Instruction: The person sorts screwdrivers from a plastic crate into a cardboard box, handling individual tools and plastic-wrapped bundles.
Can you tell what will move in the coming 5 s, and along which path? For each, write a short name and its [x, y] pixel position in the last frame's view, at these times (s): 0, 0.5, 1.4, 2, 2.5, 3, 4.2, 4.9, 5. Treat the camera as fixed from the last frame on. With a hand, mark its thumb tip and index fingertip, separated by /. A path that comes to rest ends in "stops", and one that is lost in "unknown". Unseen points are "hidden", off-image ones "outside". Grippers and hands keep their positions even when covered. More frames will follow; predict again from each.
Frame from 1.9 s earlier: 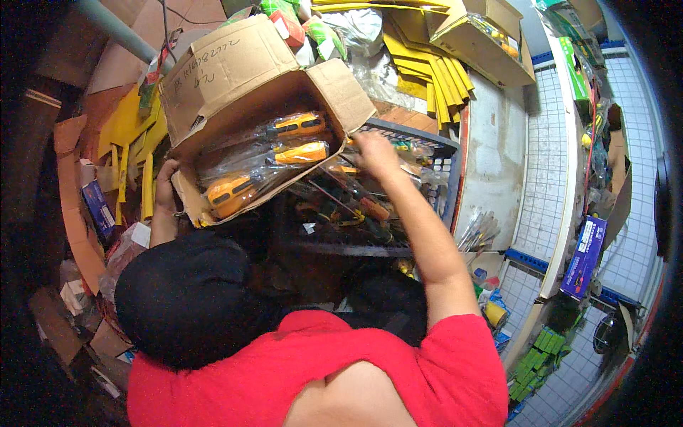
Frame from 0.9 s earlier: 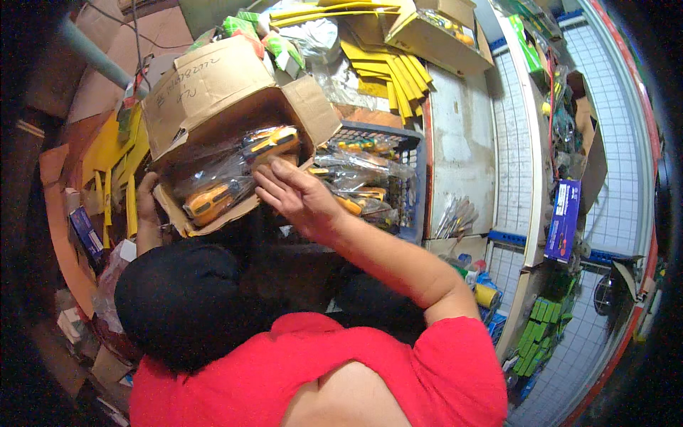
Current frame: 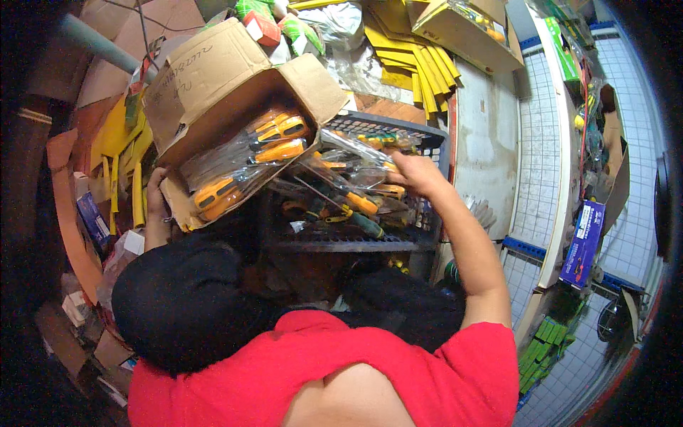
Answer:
bundle of wrapped orange screwdrivers: [363, 153] [353, 143] [251, 118] [251, 118] [251, 118] [251, 118] [251, 118] hidden hidden
bundle of wrapped orange screwdrivers: [350, 197] [350, 197] [350, 197] [356, 199] [361, 176] [349, 116] [252, 150] hidden hidden
wrapped orange screwdriver: hidden hidden hidden hidden hidden [367, 148] [397, 142] [245, 153] [238, 157]
right hand: [391, 176]/[401, 164] [436, 177]/[437, 161] [390, 158]/[393, 152] [373, 214]/[375, 199] [378, 180]/[376, 166] [418, 132]/[416, 116] [417, 152]/[422, 140] [287, 148]/[276, 132] [286, 150]/[274, 134]

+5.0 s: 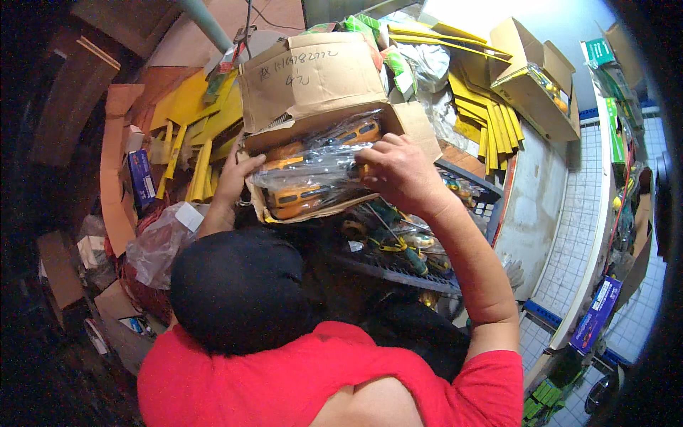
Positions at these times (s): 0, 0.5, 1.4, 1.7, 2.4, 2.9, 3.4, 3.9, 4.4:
wrapped orange screwdriver: [326, 168] [326, 169] [351, 180] stops
wrapped orange screwdriver: hidden hidden hidden hidden hidden [445, 228] [445, 228] [445, 228] [435, 216]
left hand: [262, 157]/[250, 129] [257, 145]/[251, 127] [243, 146]/[248, 135] [242, 145]/[248, 136] [246, 145]/[255, 142] [243, 147]/[251, 140] [236, 148]/[244, 146] [246, 151]/[250, 146] [244, 150]/[249, 141]
right hand: [375, 175]/[370, 158] [364, 184]/[364, 169] [438, 196]/[442, 189] [474, 192]/[473, 185] [439, 244]/[433, 228] [468, 225]/[466, 216] [441, 277]/[435, 266] [433, 247]/[443, 231] [430, 247]/[441, 230]

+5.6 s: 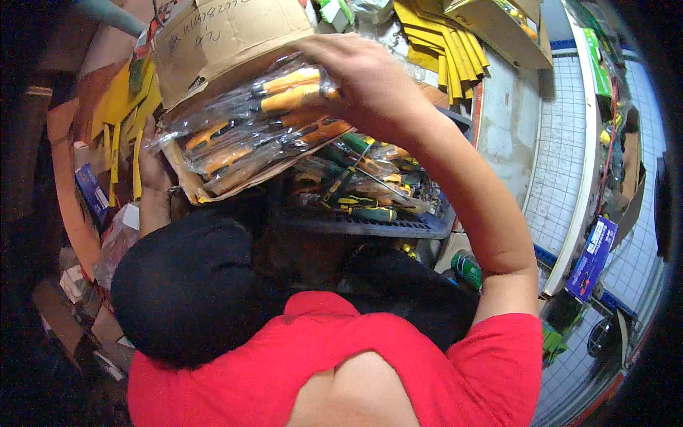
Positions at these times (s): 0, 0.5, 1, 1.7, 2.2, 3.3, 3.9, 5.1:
open cardboard box with handwriting: [251, 117] [257, 109] [259, 110] [260, 108] [258, 112] [255, 113] [257, 115] [264, 115]
wrapped orange screwdriver: hidden hidden [379, 169] [458, 179] [412, 172] [312, 99] [255, 162] [255, 162]
left hand: [153, 119]/[173, 109] [182, 130]/[185, 121] [180, 131]/[185, 123] [186, 126]/[191, 120] [181, 128]/[187, 121] [182, 117]/[196, 111] [172, 114]/[192, 107] [174, 115]/[192, 114]
right hand: [322, 96]/[314, 49] [367, 166]/[367, 154] [381, 180]/[391, 170] [456, 209]/[456, 203] [402, 200]/[406, 196] [316, 136]/[316, 121] [310, 174]/[300, 157] [341, 193]/[341, 182]

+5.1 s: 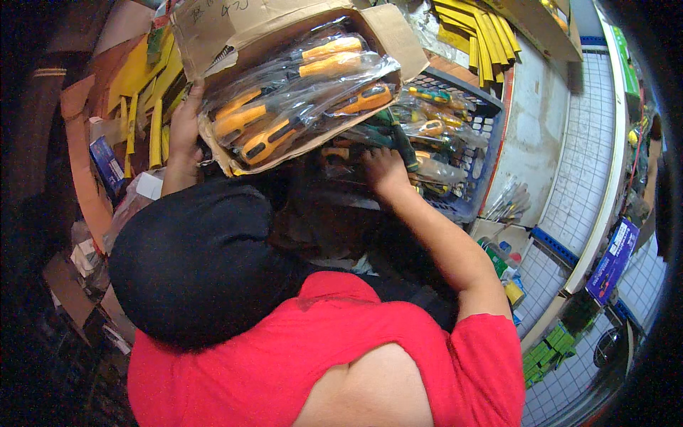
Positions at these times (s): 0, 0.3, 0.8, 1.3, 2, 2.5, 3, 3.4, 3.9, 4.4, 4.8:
bundle of long wrapped orange screwdrivers: hidden hidden hidden [416, 157] [410, 171] [411, 175] [484, 185] [484, 124] [300, 77] [313, 91] [323, 88]
left hand: [197, 81]/[216, 81] [195, 75]/[210, 75] [191, 75]/[211, 73] [191, 76]/[210, 72] [191, 78]/[210, 76] [189, 82]/[208, 77] [193, 82]/[211, 78] [204, 76]/[215, 77] [170, 80]/[216, 78] [209, 66]/[237, 63] [209, 68]/[236, 69]
right hand: [368, 169]/[369, 158] [375, 168]/[374, 155] [397, 176]/[392, 168] [430, 166]/[430, 153] [410, 162]/[413, 170] [417, 162]/[404, 176] [524, 199]/[511, 196] [535, 185]/[520, 149] [375, 105]/[359, 79] [388, 108]/[378, 93] [406, 109]/[394, 100]

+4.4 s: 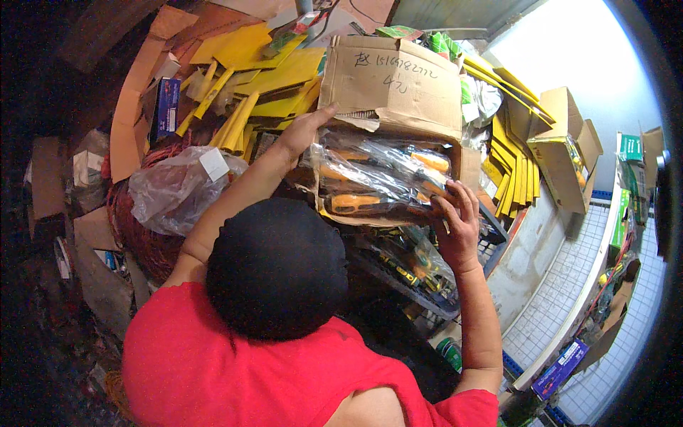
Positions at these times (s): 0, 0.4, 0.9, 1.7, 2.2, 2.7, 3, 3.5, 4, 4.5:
open cardboard box with handwriting: [386, 162] [384, 164] [385, 163] [381, 162] [381, 158] [377, 158] [378, 157] [373, 152] stops
bundle of long wrapped orange screwdrivers: [395, 176] [402, 177] [413, 185] [441, 147] [404, 137] [415, 136] stops
left hand: [335, 106]/[349, 117] [326, 104]/[338, 117] [325, 105]/[339, 120] [322, 102]/[334, 112] [325, 131]/[332, 128] [326, 145]/[332, 127] [315, 146]/[321, 130] [312, 136]/[319, 131] stops
right hand: [438, 214]/[439, 201] [450, 220]/[447, 211] [462, 232]/[460, 220] [483, 185]/[481, 157] [444, 156]/[442, 136] [447, 204]/[441, 193] [460, 208]/[458, 188] [448, 207]/[442, 200] [451, 200]/[446, 198] [454, 185]/[445, 192]

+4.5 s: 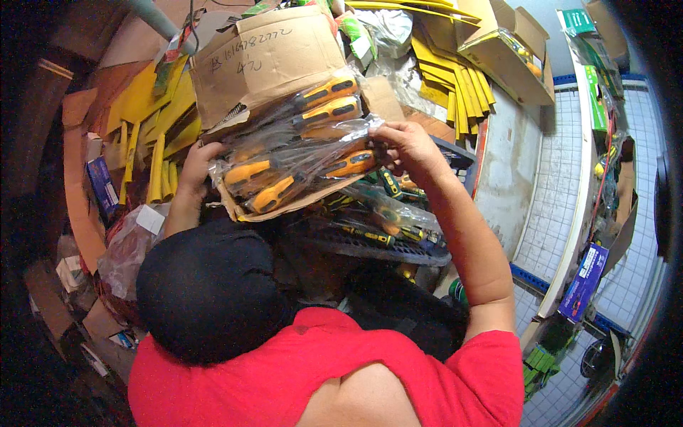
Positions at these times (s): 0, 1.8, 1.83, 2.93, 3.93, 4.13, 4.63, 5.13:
open cardboard box with handwriting: [288, 130] [300, 147] [299, 147] [292, 145] [289, 140] stops
bundle of long wrapped orange screwdrivers: [306, 100] [311, 136] [312, 138] [315, 113] stops
wrapped orange screwdriver: hidden hidden hidden hidden [412, 181] [412, 181] [416, 182] [486, 233]
left hand: [222, 150]/[229, 141] [230, 140]/[235, 130] [230, 137]/[236, 128] [230, 133]/[235, 126] [210, 136]/[224, 131] stops
right hand: [376, 131]/[371, 141] [354, 143]/[362, 116] [359, 145]/[366, 118] [342, 129]/[333, 88] [392, 122]/[389, 111] [436, 156]/[435, 148] [412, 198]/[411, 188] [496, 250]/[500, 235]

